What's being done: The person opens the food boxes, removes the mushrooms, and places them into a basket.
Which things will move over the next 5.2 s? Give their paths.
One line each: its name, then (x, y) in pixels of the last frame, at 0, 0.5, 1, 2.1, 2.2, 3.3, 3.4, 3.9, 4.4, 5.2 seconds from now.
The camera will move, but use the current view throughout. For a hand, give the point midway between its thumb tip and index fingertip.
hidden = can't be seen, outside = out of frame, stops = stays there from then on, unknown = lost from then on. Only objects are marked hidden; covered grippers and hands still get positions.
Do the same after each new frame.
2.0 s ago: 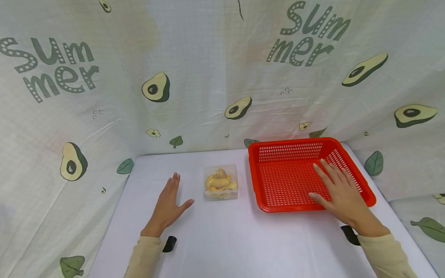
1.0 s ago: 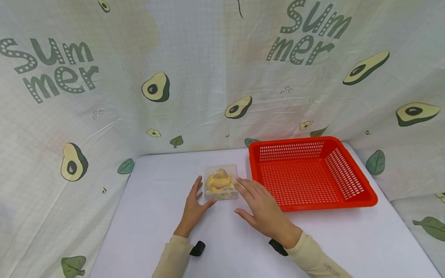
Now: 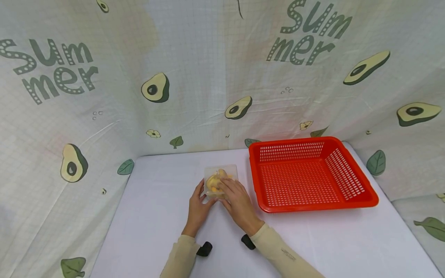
clear plastic hinged box lid: (221, 178) (221, 178) (221, 178) (221, 178) (221, 178) (220, 173) (219, 171) (218, 161) stops
right hand: (218, 195) (217, 194) (217, 192) (217, 193) (218, 192) (214, 179) (214, 177) (216, 165) (217, 156) (220, 151)

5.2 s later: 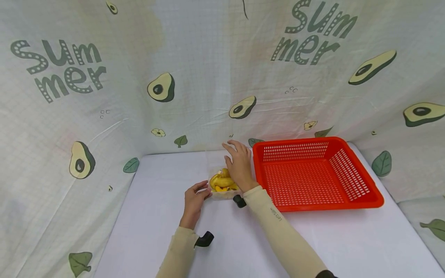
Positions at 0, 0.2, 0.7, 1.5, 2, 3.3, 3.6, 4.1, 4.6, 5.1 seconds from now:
large tan thick-stemmed mushroom: (222, 181) (222, 181) (222, 181) (221, 181) (221, 181) (220, 179) (221, 178) (221, 174) (226, 170) (247, 164)
right hand: (223, 150) (224, 150) (220, 163) (223, 182) (224, 184) (226, 183) (226, 181) (226, 177) (232, 175) (255, 169)

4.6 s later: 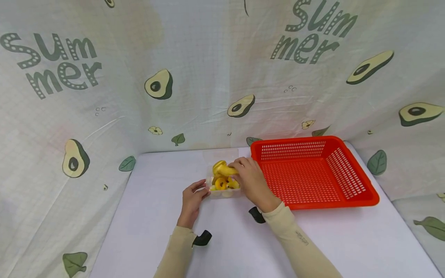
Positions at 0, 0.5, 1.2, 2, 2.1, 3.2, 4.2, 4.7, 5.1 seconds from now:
large tan thick-stemmed mushroom: (225, 169) (246, 163) (270, 159) (273, 168) (275, 170) (279, 174) stops
right hand: (231, 174) (254, 168) (278, 162) (280, 170) (281, 171) (278, 174) (241, 174) (228, 179) (224, 180)

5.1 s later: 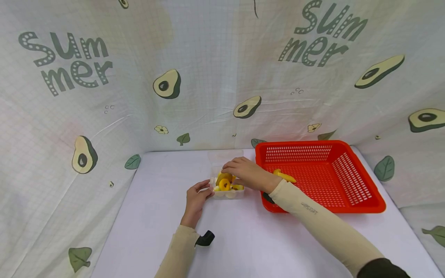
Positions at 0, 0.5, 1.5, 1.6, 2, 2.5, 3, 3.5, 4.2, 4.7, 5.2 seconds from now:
small yellow chanterelle mushroom: (225, 185) (225, 185) (222, 184) (223, 182) (233, 174) (254, 164) (279, 161) (294, 166) (300, 171) (300, 174) (301, 175)
right hand: (228, 181) (220, 184) (222, 186) (223, 184) (235, 175) (259, 169) (287, 165) (302, 169) (307, 175) stops

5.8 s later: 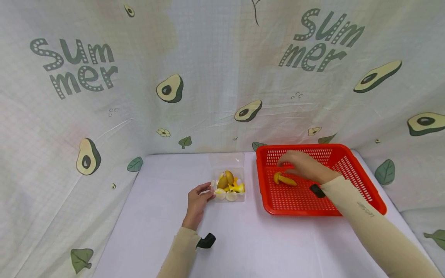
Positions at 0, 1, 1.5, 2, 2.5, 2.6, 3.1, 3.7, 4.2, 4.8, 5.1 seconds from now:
large tan thick-stemmed mushroom: (225, 179) (225, 179) (225, 179) (225, 179) (224, 181) (224, 181) (224, 180) (225, 180) (229, 179) (245, 174) (255, 171)
right hand: (284, 173) (245, 180) (236, 184) (230, 180) (227, 183) (227, 182) (229, 182) (229, 184) (238, 183) (257, 179) (268, 179)

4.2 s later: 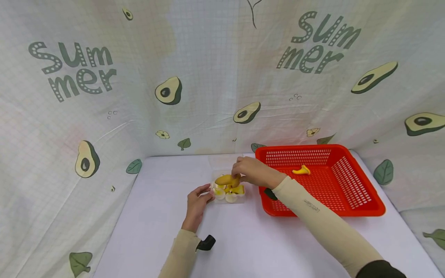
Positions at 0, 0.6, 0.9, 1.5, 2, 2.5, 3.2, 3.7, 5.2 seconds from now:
large tan thick-stemmed mushroom: (228, 180) (244, 175) (254, 172) (277, 171) (291, 175) (299, 178) (305, 182) (305, 183) hidden
right hand: (238, 184) (256, 181) (267, 180) (291, 179) (306, 181) (312, 183) (317, 186) (316, 188) (260, 178)

